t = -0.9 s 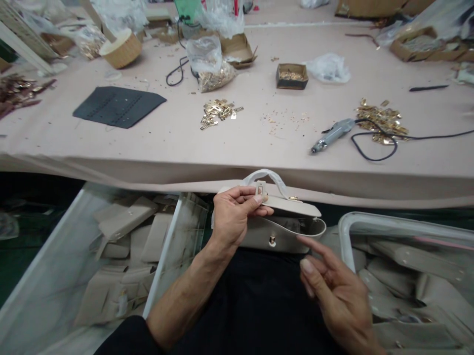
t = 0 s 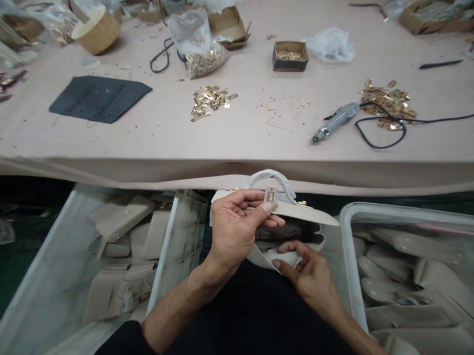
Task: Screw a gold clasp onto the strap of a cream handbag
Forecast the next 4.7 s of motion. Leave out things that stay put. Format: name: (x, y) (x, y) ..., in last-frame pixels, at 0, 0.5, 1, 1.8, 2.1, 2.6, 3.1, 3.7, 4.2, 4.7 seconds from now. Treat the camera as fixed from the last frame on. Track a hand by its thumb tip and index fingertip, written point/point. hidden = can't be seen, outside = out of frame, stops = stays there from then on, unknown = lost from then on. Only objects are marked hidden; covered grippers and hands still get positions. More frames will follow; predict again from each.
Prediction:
cream handbag: (280, 229) (280, 229) (278, 220) (277, 205) (277, 202) (270, 201) (268, 201) stops
gold clasp plate: hidden (296, 265) (289, 255) (311, 187) (320, 157) (278, 136) (279, 138) (277, 147) (276, 155) (266, 169)
left hand: (279, 203)/(273, 198) (281, 203)/(274, 199) (278, 196)/(272, 191) (272, 163)/(266, 168) (275, 165)/(269, 169) (273, 162)/(267, 168) (271, 165)/(265, 170) (270, 167)/(265, 171) (268, 168)/(268, 169) (270, 169)/(273, 166)
right hand: (274, 260)/(278, 255) (275, 258)/(267, 254) (266, 252)/(262, 245) unknown

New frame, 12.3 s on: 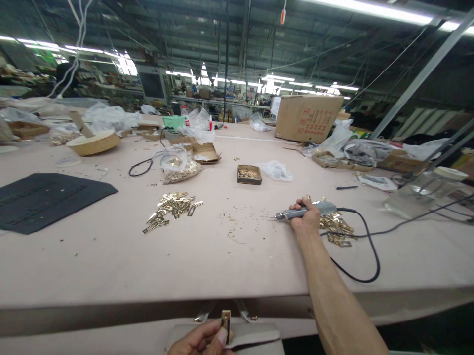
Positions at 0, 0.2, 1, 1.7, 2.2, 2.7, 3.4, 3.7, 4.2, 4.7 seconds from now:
gold clasp plate: hidden (224, 322) (221, 300) (222, 304) (222, 308) (222, 307) (223, 305) (222, 307) (221, 305) (219, 305)
grey electric screwdriver: (305, 211) (306, 212) (271, 254) (267, 260) (265, 263) (267, 264) (267, 264) (266, 263) (253, 268) (240, 269)
right hand: (303, 198)/(305, 202) (306, 198)/(309, 202) (271, 240)/(271, 239) (267, 249)/(265, 248) (264, 254)/(261, 252) (266, 255)/(263, 253) (265, 259)/(261, 258) (261, 257)/(257, 257) (227, 279)/(229, 280) (207, 291)/(221, 292)

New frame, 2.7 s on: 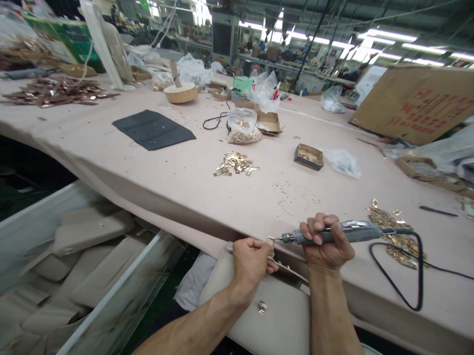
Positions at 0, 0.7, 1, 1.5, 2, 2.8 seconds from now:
cream handbag: (261, 306) (261, 307) (262, 308) (263, 308) (262, 311) (271, 293)
grey electric screwdriver: (332, 234) (336, 233) (336, 231) (336, 227) (321, 223) (329, 212)
left hand: (273, 240)/(270, 249) (273, 240)/(270, 249) (273, 240)/(271, 249) (274, 241)/(271, 250) (276, 246)/(271, 249) (281, 247)/(272, 249)
right hand: (335, 226)/(329, 225) (335, 229)/(329, 227) (333, 225)/(326, 224) (304, 226)/(306, 227) (286, 227)/(295, 233) (302, 216)/(304, 219)

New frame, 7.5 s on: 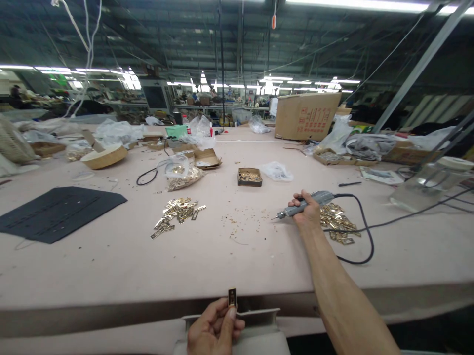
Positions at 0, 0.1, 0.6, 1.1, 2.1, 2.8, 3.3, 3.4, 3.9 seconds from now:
cream handbag: (238, 337) (234, 354) outside outside outside outside outside outside outside
gold clasp plate: (232, 298) (231, 303) (231, 304) (230, 304) (230, 304) (229, 303) (227, 307) (226, 308) hidden
grey electric screwdriver: (305, 205) (306, 208) (286, 258) (265, 267) (266, 268) (268, 287) (248, 305) (244, 308) (222, 318)
left hand: (236, 306)/(231, 303) (236, 305)/(233, 304) (229, 311)/(231, 305) (231, 308)/(231, 306) (231, 307)/(231, 305) (231, 305)/(230, 306) (229, 311)/(229, 311) (228, 312)/(228, 314) (219, 320)/(221, 322)
right hand: (301, 192)/(303, 197) (303, 192)/(305, 198) (274, 240)/(278, 244) (251, 251)/(260, 253) (250, 251)/(258, 254) (248, 268)/(256, 274) (211, 306)/(225, 321) (203, 315)/(220, 326) outside/(196, 354)

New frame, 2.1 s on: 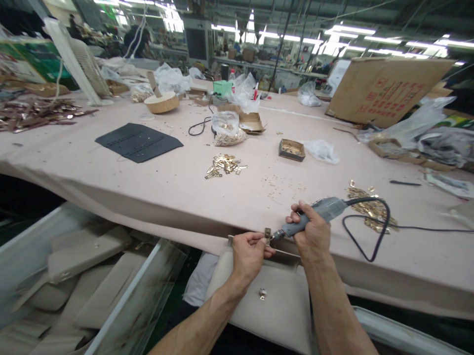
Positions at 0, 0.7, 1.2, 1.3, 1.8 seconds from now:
grey electric screwdriver: (311, 218) (319, 226) (310, 228) (307, 229) (287, 230)
right hand: (300, 202)/(304, 208) (304, 210)/(308, 217) (279, 222)/(285, 234) (273, 225)/(282, 235) (252, 244)/(265, 244)

